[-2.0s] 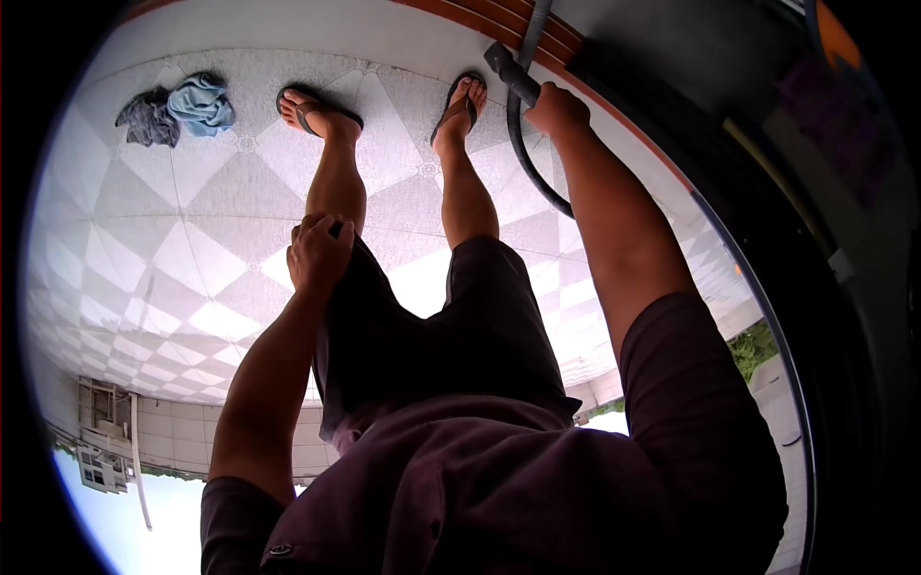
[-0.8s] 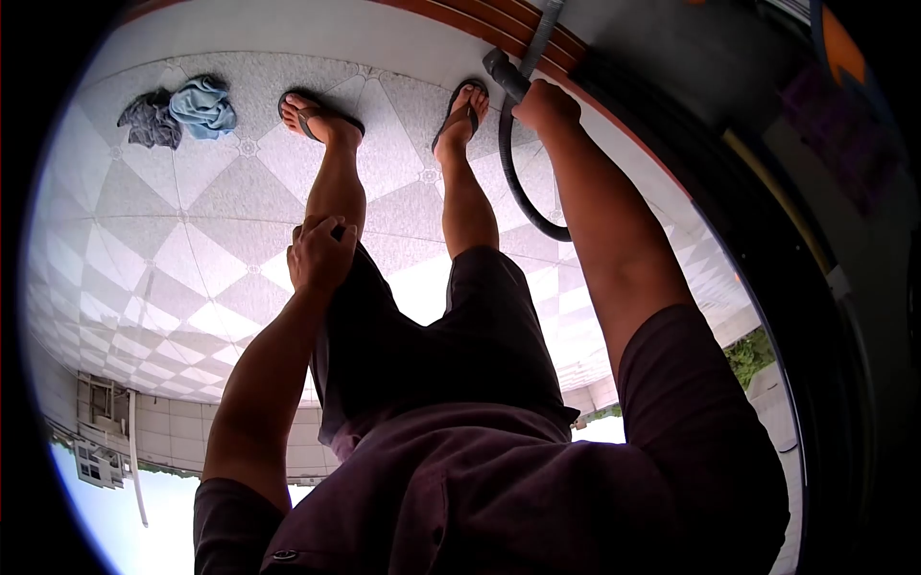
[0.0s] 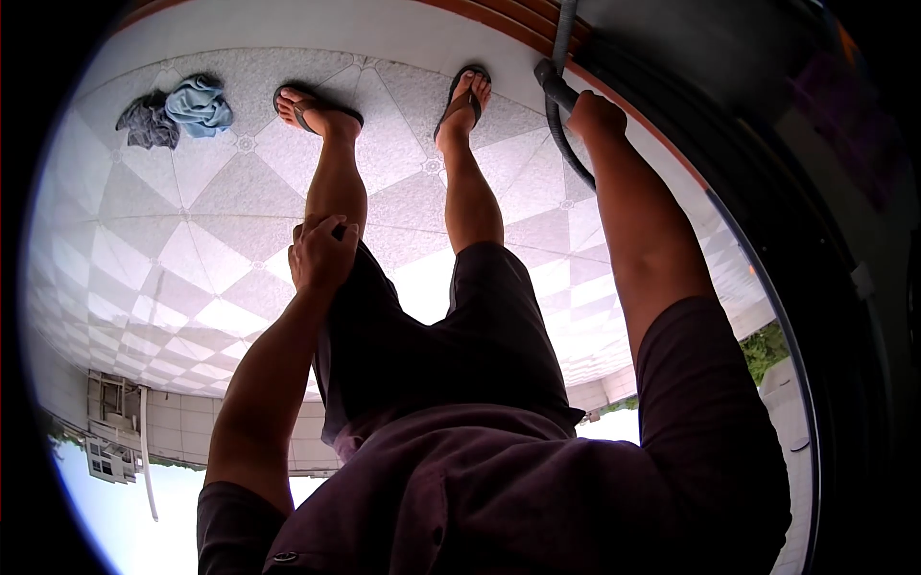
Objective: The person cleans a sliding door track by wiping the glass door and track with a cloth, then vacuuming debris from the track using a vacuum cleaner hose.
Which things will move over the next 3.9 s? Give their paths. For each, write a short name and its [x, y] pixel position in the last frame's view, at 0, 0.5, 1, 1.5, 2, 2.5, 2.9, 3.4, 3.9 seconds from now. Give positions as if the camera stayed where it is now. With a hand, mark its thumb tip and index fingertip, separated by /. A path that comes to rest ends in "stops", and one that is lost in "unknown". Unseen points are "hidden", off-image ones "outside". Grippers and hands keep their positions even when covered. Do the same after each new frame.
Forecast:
black vacuum hose with nozzle: [561, 92] [539, 76] [508, 65] [465, 47] [501, 62] [499, 56] [493, 58] [362, 117] [344, 211]
left hand: [351, 229]/[340, 221] [349, 229]/[336, 222] [338, 228]/[329, 220] [324, 225]/[316, 217] [316, 223]/[309, 216] [314, 225]/[307, 217] [314, 228]/[306, 218] [309, 226]/[275, 185] [331, 221]/[323, 192]
right hand: [578, 118]/[586, 113] [550, 96]/[557, 93] [517, 90]/[528, 84] [475, 70]/[493, 59] [509, 95]/[531, 77] [510, 89]/[528, 73] [500, 91]/[519, 77] [383, 145]/[393, 118] [400, 96]/[408, 87]

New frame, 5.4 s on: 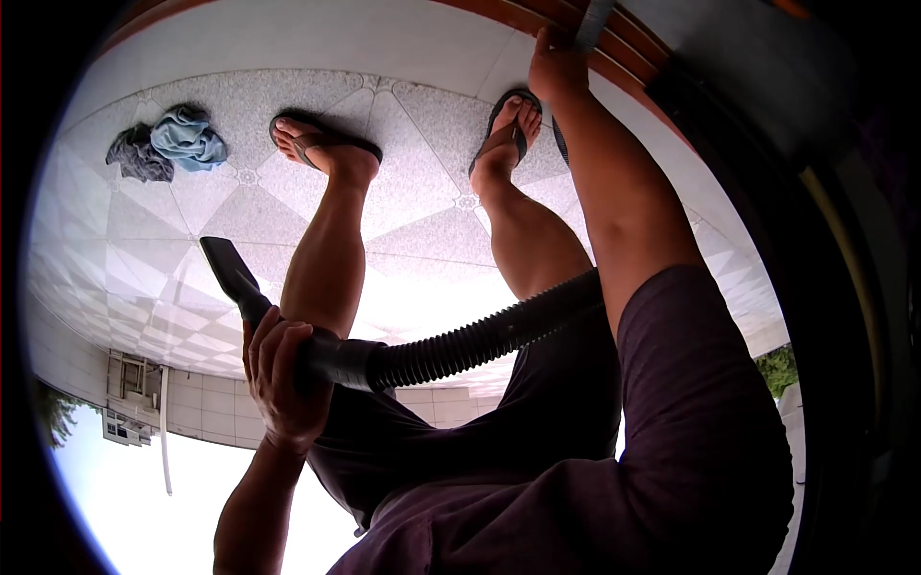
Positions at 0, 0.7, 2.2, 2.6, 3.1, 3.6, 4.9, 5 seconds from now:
black vacuum hose with nozzle: [345, 361] [360, 348] [570, 149] [540, 93] [217, 56] [150, 65] [106, 125] [127, 108]
left hand: [331, 352]/[305, 326] [361, 351]/[344, 312] [326, 355]/[323, 335] [311, 355]/[307, 333] [260, 331]/[256, 314] [194, 335]/[201, 316] [114, 470]/[102, 424] [107, 462]/[80, 409]
right hand: [544, 58]/[550, 26] [373, 367]/[342, 284] [575, 189]/[602, 160] [552, 127]/[584, 106] [214, 60]/[242, 27] [146, 92]/[171, 34] [110, 140]/[110, 104] [128, 126]/[130, 83]

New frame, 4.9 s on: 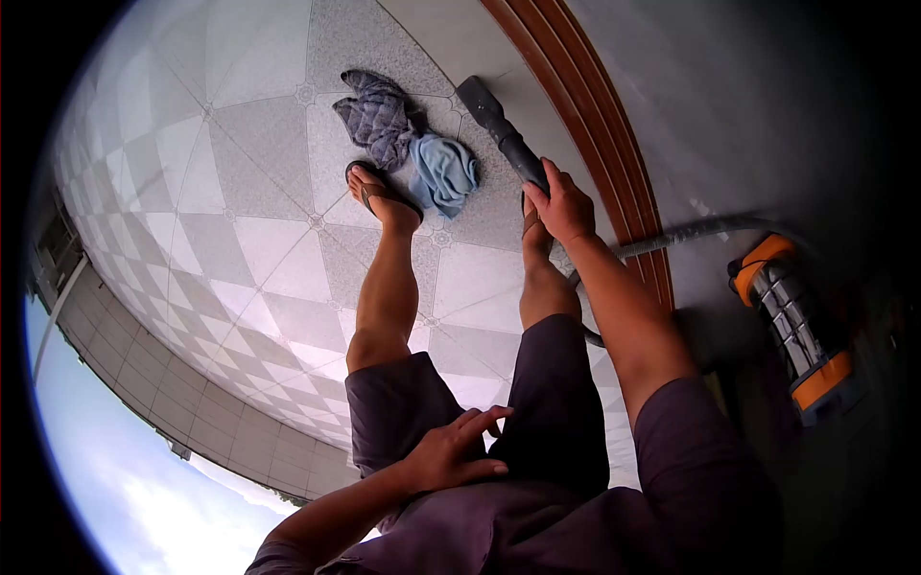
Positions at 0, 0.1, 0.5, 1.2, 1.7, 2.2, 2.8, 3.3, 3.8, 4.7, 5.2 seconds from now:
black vacuum hose with nozzle: [524, 160] [559, 195] [574, 181] outside [501, 26] [636, 221] [657, 214] [687, 210] [706, 212] [665, 144] outside
left hand: [506, 466]/[515, 425] [551, 452]/[566, 411] [549, 454]/[552, 449] [433, 269]/[436, 216] [431, 236]/[428, 185] [454, 207]/[467, 163] [444, 170]/[445, 130] [427, 184]/[427, 141] [384, 201]/[375, 155] [361, 188]/[344, 146] [375, 227]/[356, 185]
right hand: [530, 189]/[549, 161] [562, 220]/[581, 194] [573, 211]/[593, 192] [456, 6]/outside [506, 44]/[531, 39] [634, 243]/[652, 232] [651, 233]/[667, 228] [682, 230]/[692, 229] [700, 228]/[705, 232] [662, 168]/[673, 160] outside

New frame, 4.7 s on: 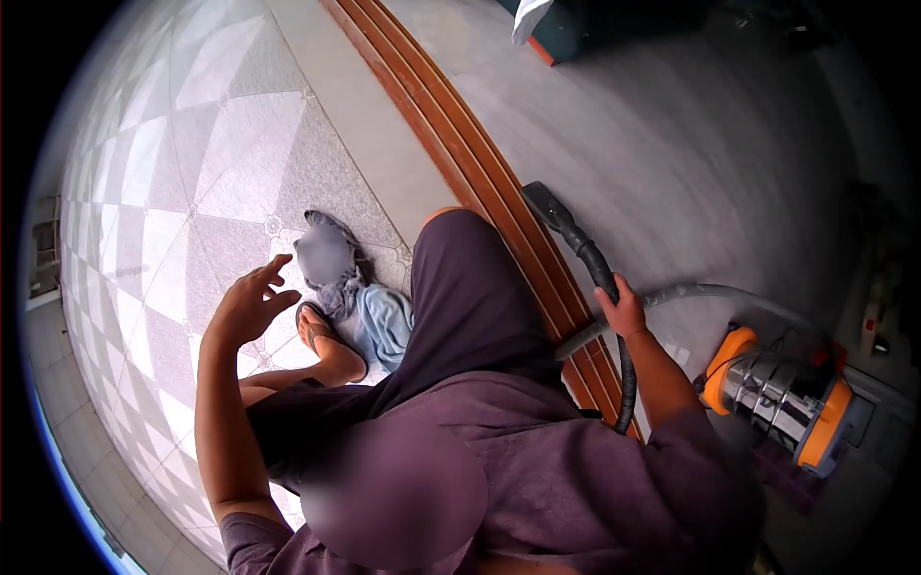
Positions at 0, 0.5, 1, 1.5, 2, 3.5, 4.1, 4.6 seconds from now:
black vacuum hose with nozzle: [597, 266] [499, 114] [532, 132] [489, 64] [469, 85] [631, 344] [616, 345] [591, 333]
left hand: [295, 297]/[288, 256] [302, 339]/[291, 294] [309, 346]/[297, 295] [307, 348]/[301, 300] [305, 358]/[294, 303] [317, 290]/[319, 248] [307, 306]/[305, 266] [305, 305]/[304, 265]
right hand: [598, 290]/[608, 280] [497, 131]/[515, 130] [526, 148]/[547, 137] [486, 85]/[504, 81] [472, 100]/[485, 93] [632, 367]/[647, 347] [619, 370]/[634, 349] [593, 360]/[610, 336]

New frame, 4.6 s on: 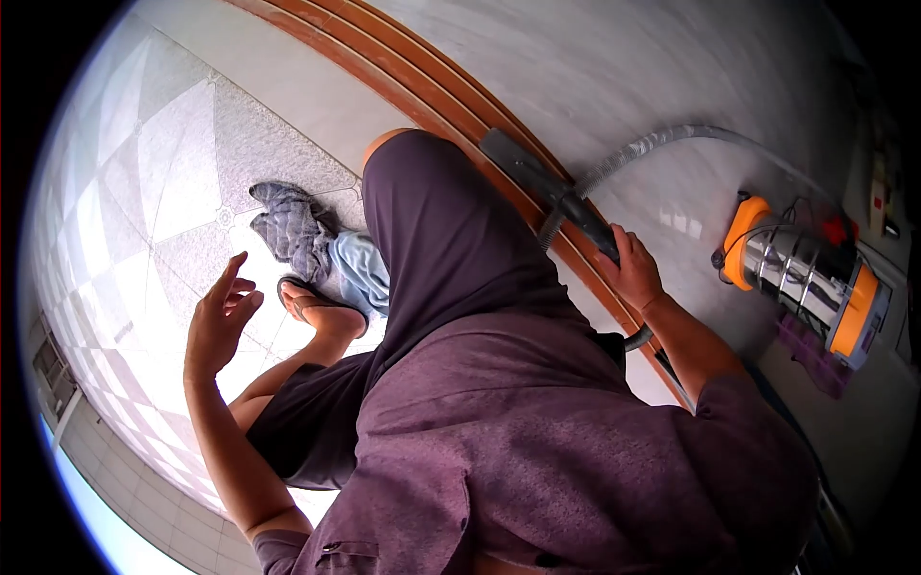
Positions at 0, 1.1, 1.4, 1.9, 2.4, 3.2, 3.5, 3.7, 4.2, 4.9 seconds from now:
black vacuum hose with nozzle: [591, 224] [332, 18] [361, 36] [600, 249] [556, 212] [512, 159] [412, 94] [336, 45] [572, 177] [617, 229]
left hand: [258, 296]/[244, 253] [254, 343]/[228, 290] [236, 333]/[208, 275] [255, 321]/[239, 272] [222, 300]/[208, 265] [87, 263]/[99, 221] [214, 289]/[197, 243] [230, 294]/[211, 249] [225, 269]/[216, 229] [255, 236]/[245, 207]
right hand: [600, 255]/[614, 224] [342, 38]/[367, 19] [377, 53]/[397, 31] [612, 279]/[623, 247] [571, 243]/[584, 210] [528, 191]/[544, 159] [426, 117]/[447, 93] [350, 66]/[373, 44] [585, 202]/[597, 176] [620, 255]/[638, 246]

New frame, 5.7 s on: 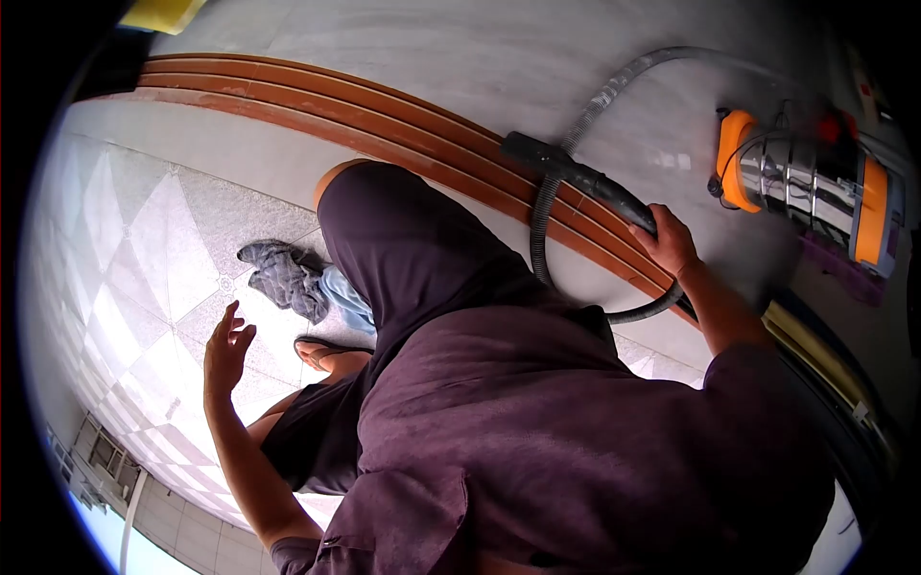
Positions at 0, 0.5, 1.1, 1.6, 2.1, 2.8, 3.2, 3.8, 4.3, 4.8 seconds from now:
black vacuum hose with nozzle: [622, 203] [590, 214] [581, 222] [570, 222] [516, 154] [256, 74] [307, 40] [263, 2] [208, 18] [185, 18]
left hand: [250, 328]/[234, 301] [262, 360]/[242, 329] [275, 350]/[258, 321] [277, 347]/[261, 319] [272, 358]/[247, 323] [191, 372]/[173, 329] [171, 278]/[174, 255] [152, 265]/[148, 254] [78, 295]/[70, 281] [91, 252]/[91, 217]
right hand: [632, 227]/[647, 212] [606, 236]/[618, 214] [597, 246]/[610, 222] [583, 246]/[598, 219] [527, 177]/[545, 153] [267, 90]/[291, 61] [313, 61]/[342, 35] [264, 18]/[288, 4] [214, 27]/[231, 11] [186, 29]/[203, 14]

